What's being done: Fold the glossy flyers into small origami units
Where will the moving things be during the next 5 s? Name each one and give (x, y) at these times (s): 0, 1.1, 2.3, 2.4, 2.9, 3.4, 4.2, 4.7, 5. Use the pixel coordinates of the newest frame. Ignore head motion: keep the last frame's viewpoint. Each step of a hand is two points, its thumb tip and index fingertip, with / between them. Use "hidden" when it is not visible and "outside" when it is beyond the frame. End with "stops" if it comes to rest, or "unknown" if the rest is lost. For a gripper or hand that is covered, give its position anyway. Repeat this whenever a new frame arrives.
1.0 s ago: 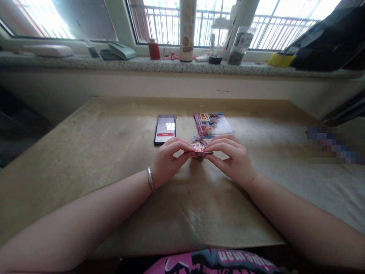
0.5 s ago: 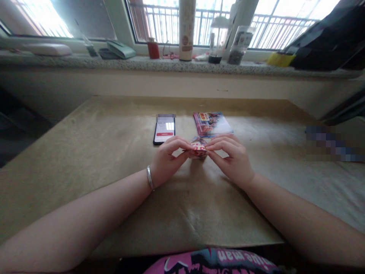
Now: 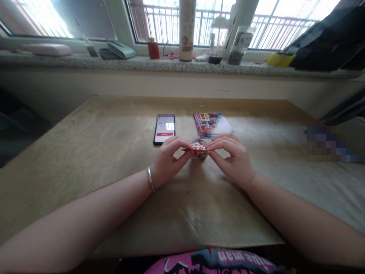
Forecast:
left hand: (193, 152)/(193, 151) (197, 154)/(195, 154) (197, 155)/(194, 155) (196, 155)/(193, 155) (195, 154)/(192, 154) (194, 153)/(193, 154) (187, 151)/(200, 156) (180, 156)/(193, 138) (189, 159)/(194, 153)
right hand: (208, 151)/(208, 153) (204, 154)/(201, 154) (207, 152)/(206, 154) (207, 152)/(206, 153) (212, 152)/(210, 149) (210, 152)/(207, 152) (212, 141)/(216, 126) (212, 151)/(215, 150) (214, 150)/(215, 152)

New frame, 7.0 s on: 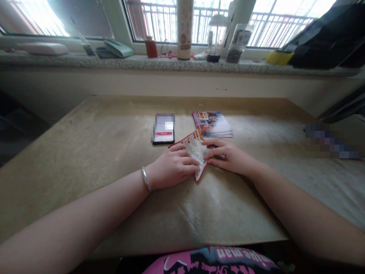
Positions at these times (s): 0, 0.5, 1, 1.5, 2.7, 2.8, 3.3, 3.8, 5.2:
left hand: (196, 171)/(200, 172) (196, 171)/(200, 172) (196, 171)/(200, 167) (194, 171)/(200, 166) (194, 167)/(200, 167) (195, 167)/(200, 168) (196, 169)/(200, 168) (198, 173)/(200, 141) (195, 164)/(198, 139)
right hand: (209, 161)/(205, 161) (210, 154)/(208, 155) (211, 149)/(210, 151) (206, 155)/(207, 155) (208, 143)/(212, 135) (209, 141)/(213, 141) (210, 139)/(217, 144) (206, 148)/(212, 152) (204, 165)/(198, 151)

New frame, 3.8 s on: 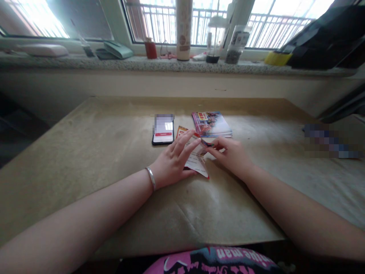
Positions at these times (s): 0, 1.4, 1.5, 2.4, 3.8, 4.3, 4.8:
left hand: (198, 173)/(200, 142) (195, 165)/(198, 140) (194, 162)/(198, 138) (193, 154)/(200, 136) (196, 166)/(200, 167) (193, 167)/(200, 167) (195, 169)/(200, 161)
right hand: (206, 149)/(212, 152) (204, 166)/(198, 151) (202, 162)/(199, 150) (200, 152)/(199, 151) (203, 146)/(203, 146) (198, 147)/(201, 136) (201, 146)/(201, 143)

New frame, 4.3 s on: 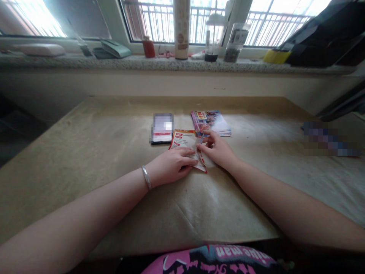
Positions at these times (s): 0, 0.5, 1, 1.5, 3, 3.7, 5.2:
folded glossy flyer: (190, 148) (191, 147) (190, 145) (192, 155) (188, 149) (189, 144) (193, 142)
left hand: (191, 166)/(198, 166) (193, 168)/(199, 160) (190, 162)/(188, 157) (194, 171)/(198, 138) (195, 157)/(194, 143) (192, 153)/(194, 144) (192, 152)/(189, 150)
right hand: (196, 146)/(199, 134) (199, 145)/(200, 141) (202, 149)/(202, 146) (201, 152)/(202, 153) (199, 150)/(196, 147) (201, 152)/(196, 151) (202, 151)/(199, 152)

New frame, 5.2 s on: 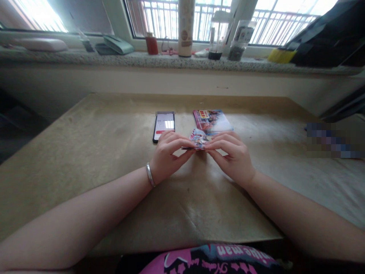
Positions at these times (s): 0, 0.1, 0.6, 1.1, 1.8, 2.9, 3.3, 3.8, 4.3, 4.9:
left hand: (197, 151)/(194, 149) (197, 151)/(195, 150) (195, 149)/(193, 150) (197, 151)/(195, 152) (197, 153)/(195, 155) (197, 153)/(194, 155) (196, 153)/(193, 156) (197, 154)/(194, 156) (196, 151)/(192, 144) (187, 144)/(189, 147)
right hand: (207, 150)/(204, 151) (206, 151)/(203, 151) (206, 149)/(203, 151) (203, 152)/(200, 153) (204, 154)/(202, 155) (207, 151)/(206, 153) (208, 151)/(207, 153) (212, 150)/(209, 150) (211, 147)/(212, 151) (217, 140)/(222, 135)

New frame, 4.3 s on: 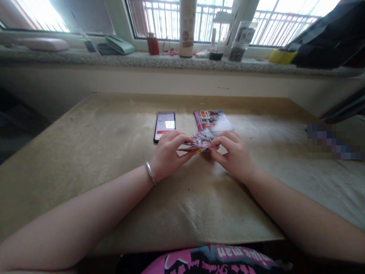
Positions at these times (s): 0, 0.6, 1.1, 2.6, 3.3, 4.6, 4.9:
folded glossy flyer: (201, 142) (202, 142) (205, 143) (199, 148) stops
left hand: (196, 151)/(193, 144) (188, 144)/(190, 147) (198, 162)/(197, 162) (194, 165)/(201, 163) (190, 161)/(199, 159) (197, 176)/(211, 169) (197, 177)/(209, 172)
right hand: (212, 147)/(212, 151) (218, 140)/(222, 136) (215, 142)/(217, 129) (219, 151)/(210, 150) (215, 152)/(208, 152) (212, 153)/(208, 156) (212, 155)/(207, 159)

